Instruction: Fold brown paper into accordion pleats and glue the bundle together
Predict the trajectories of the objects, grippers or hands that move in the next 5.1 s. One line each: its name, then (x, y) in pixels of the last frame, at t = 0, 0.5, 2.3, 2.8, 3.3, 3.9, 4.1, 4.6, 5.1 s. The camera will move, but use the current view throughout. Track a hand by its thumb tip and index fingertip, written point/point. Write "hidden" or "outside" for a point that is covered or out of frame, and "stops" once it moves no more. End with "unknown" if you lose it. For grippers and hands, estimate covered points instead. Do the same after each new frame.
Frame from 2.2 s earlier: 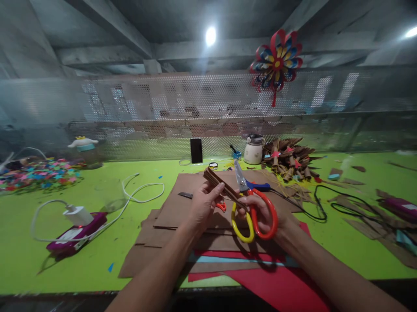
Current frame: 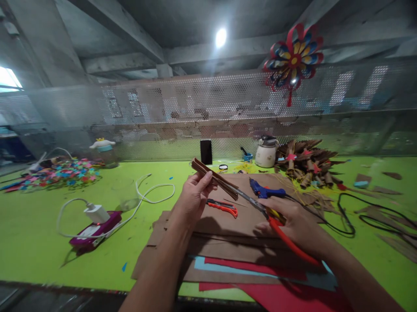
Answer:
large scissors with red and yellow handles: (270, 217) (269, 216) (266, 216) (265, 214) (263, 216) stops
narrow folded brown paper bundle: (214, 179) (216, 179) (226, 187) (232, 189) (233, 190) (237, 195) (237, 194) stops
left hand: (212, 175)/(212, 174) (215, 177)/(217, 175) (226, 183)/(227, 181) (233, 189)/(234, 184) (233, 189)/(235, 187) (238, 193)/(237, 182) (238, 192)/(234, 178) stops
right hand: (262, 225)/(257, 204) (262, 224)/(258, 205) (258, 221)/(256, 206) (259, 219)/(257, 208) (266, 219)/(254, 209) (265, 217)/(252, 202) (263, 218)/(250, 201) (263, 218)/(249, 202) (260, 218)/(249, 208)

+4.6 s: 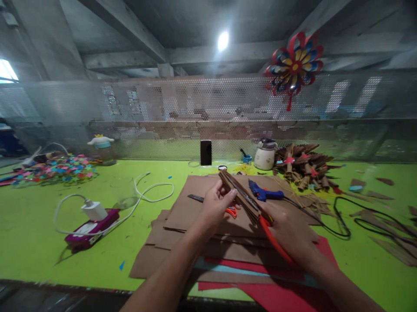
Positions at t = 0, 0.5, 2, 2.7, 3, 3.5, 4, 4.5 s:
large scissors with red and yellow handles: (262, 215) (261, 214) (262, 216) (263, 216) (275, 203) (271, 202) (268, 208) (278, 215)
narrow folded brown paper bundle: (238, 192) (236, 191) (242, 199) (243, 199) (237, 202) (230, 205) (233, 205) (234, 199)
left hand: (238, 192)/(236, 182) (237, 190)/(234, 180) (246, 197)/(244, 185) (246, 198)/(244, 185) (240, 195)/(240, 185) (237, 189)/(237, 197) (240, 191)/(240, 191) (244, 194)/(243, 192)
right hand: (263, 219)/(249, 203) (259, 218)/(249, 209) (257, 218)/(247, 202) (258, 218)/(249, 205) (267, 206)/(262, 196) (263, 209)/(257, 202) (259, 217)/(256, 206) (267, 227)/(263, 200)

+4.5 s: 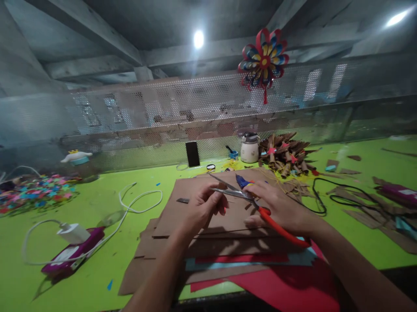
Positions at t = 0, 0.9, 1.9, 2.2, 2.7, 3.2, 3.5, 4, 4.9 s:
large scissors with red and yellow handles: (259, 207) (267, 208) (267, 209) (267, 210) (278, 194) (248, 202) (226, 209) (243, 197) (242, 194)
narrow folded brown paper bundle: (216, 199) (226, 201) (224, 203) (226, 202) (225, 197) (216, 207) (201, 199) (210, 191) (224, 200)
left hand: (223, 193)/(224, 190) (231, 207)/(238, 205) (231, 208)/(237, 210) (232, 206)/(235, 216) (230, 197)/(234, 194) (210, 185)/(212, 184) (194, 179)/(194, 179) (199, 180)/(195, 174) (231, 201)/(230, 207)
right hand: (249, 220)/(244, 195) (267, 227)/(256, 195) (266, 227)/(258, 199) (270, 217)/(257, 204) (269, 194)/(267, 194) (237, 207)/(237, 199) (212, 215)/(216, 202) (233, 196)/(234, 186) (232, 194)/(232, 185)

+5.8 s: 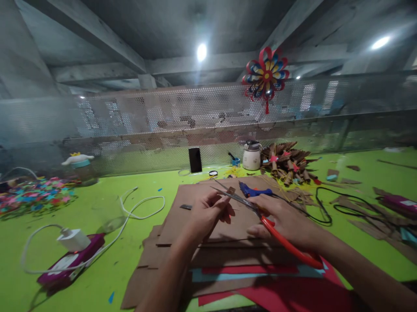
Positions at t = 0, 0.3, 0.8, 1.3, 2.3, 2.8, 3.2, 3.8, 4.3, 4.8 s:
large scissors with red and yellow handles: (260, 215) (261, 214) (263, 220) (268, 207) (297, 196) (304, 204) stops
narrow folded brown paper bundle: (225, 196) (227, 197) (229, 199) (233, 205) (240, 214) (236, 209) (240, 213) (240, 210) (239, 194) (236, 204)
left hand: (231, 198)/(231, 201) (233, 199)/(234, 200) (235, 201)/(235, 204) (238, 204)/(239, 206) (247, 221)/(246, 215) (235, 220)/(235, 218) (234, 218)/(238, 220) (234, 217)/(236, 219) (229, 199)/(230, 197) (236, 200)/(240, 200)
right hand: (250, 229)/(248, 210) (251, 228)/(254, 216) (258, 221)/(260, 222) (259, 210)/(258, 208) (288, 198)/(286, 190) (249, 215)/(246, 220) (252, 217)/(249, 218) (252, 214)/(251, 216) (254, 202)/(254, 209) (244, 217)/(239, 212)

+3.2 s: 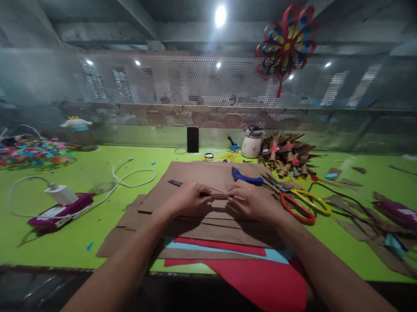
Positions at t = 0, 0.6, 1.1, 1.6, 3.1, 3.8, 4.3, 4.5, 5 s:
large scissors with red and yellow handles: (291, 194) (291, 194) (291, 194) (291, 194) (291, 194) (291, 194) (285, 192) (285, 194) (311, 182)
narrow folded brown paper bundle: (220, 196) (221, 193) (221, 177) (217, 186) (213, 189) (210, 182) (205, 178) (198, 173) (190, 168)
left hand: (213, 200)/(217, 202) (212, 198)/(215, 201) (209, 180)/(212, 179) (215, 183)/(222, 184) (212, 182)/(212, 185) (208, 178)/(205, 179) (202, 176)/(201, 176) (196, 172)/(193, 171) (188, 166)/(187, 165)
right hand: (230, 202)/(228, 202) (232, 199)/(231, 200) (235, 187)/(235, 194) (222, 200)/(220, 195) (218, 206)/(214, 208) (266, 171)/(268, 182) (293, 204)/(285, 188) (293, 204)/(285, 191) (306, 191)/(302, 176)

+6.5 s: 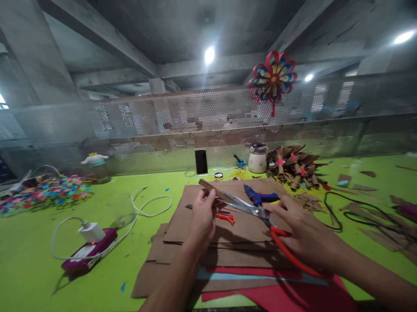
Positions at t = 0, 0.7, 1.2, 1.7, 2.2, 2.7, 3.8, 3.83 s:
right hand: (278, 230)/(265, 216) (278, 230)/(264, 214) (279, 231)/(265, 215) (282, 233)/(268, 216) (284, 233)/(268, 217) (288, 228)/(268, 213) (284, 230)/(269, 216) (284, 230)/(269, 216)

